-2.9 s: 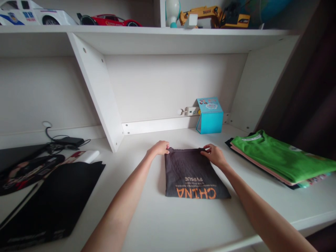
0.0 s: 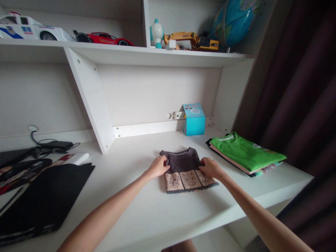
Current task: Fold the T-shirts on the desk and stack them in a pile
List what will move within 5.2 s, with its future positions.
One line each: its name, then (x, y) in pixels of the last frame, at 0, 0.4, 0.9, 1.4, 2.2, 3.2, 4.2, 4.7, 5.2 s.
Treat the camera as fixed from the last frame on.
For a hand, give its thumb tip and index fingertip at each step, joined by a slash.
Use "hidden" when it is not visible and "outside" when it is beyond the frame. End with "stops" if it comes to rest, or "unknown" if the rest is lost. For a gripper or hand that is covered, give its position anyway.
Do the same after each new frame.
dark gray printed T-shirt: (186, 171) (203, 170) (247, 148) (242, 151) stops
black T-shirt: (48, 196) (48, 196) (48, 196) (48, 196) (50, 197) (176, 154) (183, 185) (160, 160) (168, 172)
left hand: (169, 168)/(167, 165) (189, 165)/(189, 157) (239, 152)/(232, 139) (183, 162)/(182, 156) (105, 167)/(104, 169) (162, 151)/(163, 146) (155, 149)/(155, 153) (135, 161)/(134, 158) (135, 180)/(137, 180)
right hand: (202, 167)/(201, 165) (221, 159)/(212, 156) (258, 133)/(253, 130) (240, 143)/(239, 148) (194, 162)/(193, 160) (203, 167)/(199, 161) (200, 184)/(201, 186) (202, 149)/(195, 142) (213, 181)/(208, 186)

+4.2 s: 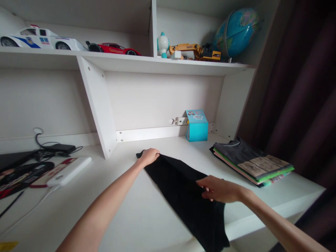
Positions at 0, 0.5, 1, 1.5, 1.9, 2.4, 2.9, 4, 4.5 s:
black T-shirt: (188, 193) (164, 166) (172, 178) (173, 187) (173, 192) (173, 188) stops
left hand: (159, 154)/(159, 158) (138, 166)/(137, 163) (139, 186)/(140, 186) (151, 159)/(147, 153) (151, 158)/(148, 151) (149, 158)/(143, 152) (149, 158)/(144, 152) (143, 157)/(140, 152) (125, 156)/(122, 156)
right hand: (207, 192)/(208, 194) (207, 155)/(200, 148) (220, 190)/(214, 194) (190, 174)/(189, 164) (182, 156)/(185, 150) (182, 156)/(188, 149) (165, 150)/(167, 146) (141, 245)/(134, 235) (129, 239)/(129, 247)

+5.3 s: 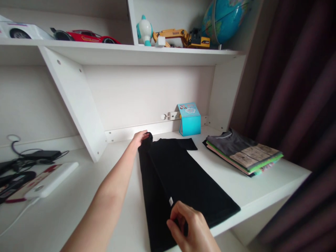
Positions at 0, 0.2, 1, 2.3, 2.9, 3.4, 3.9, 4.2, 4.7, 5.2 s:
black T-shirt: (178, 181) (181, 180) (182, 181) (178, 186) (185, 183) (180, 184) (174, 185) (171, 186) (170, 187) (173, 186)
left hand: (147, 131)/(148, 134) (156, 134)/(155, 134) (156, 153)/(153, 148) (152, 152)/(149, 147) (150, 149)/(148, 145) (141, 146)/(143, 144) (146, 150)/(148, 148) (146, 149)/(146, 148) (144, 152)/(144, 147) (144, 154)/(144, 147)
right hand: (171, 223)/(173, 226) (175, 226)/(177, 228) (153, 236)/(149, 211) (166, 144)/(169, 142) (189, 145)/(192, 145) (157, 138)/(159, 140) (176, 176)/(179, 174) (200, 207)/(197, 202) (200, 226)/(186, 221) (169, 147)/(171, 149)

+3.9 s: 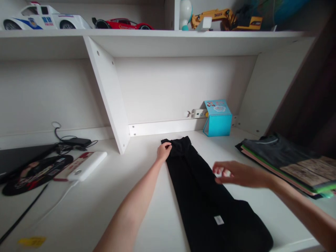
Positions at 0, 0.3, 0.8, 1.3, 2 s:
black T-shirt: (202, 188) (202, 188) (202, 190) (201, 188) (196, 178)
left hand: (171, 146)/(172, 145) (171, 145)/(171, 144) (168, 148)/(169, 142) (168, 150)/(169, 143) (168, 149)/(165, 141)
right hand: (216, 180)/(217, 178) (248, 222)/(241, 214) (254, 247)/(234, 236) (197, 145)/(198, 148) (186, 139)/(187, 139)

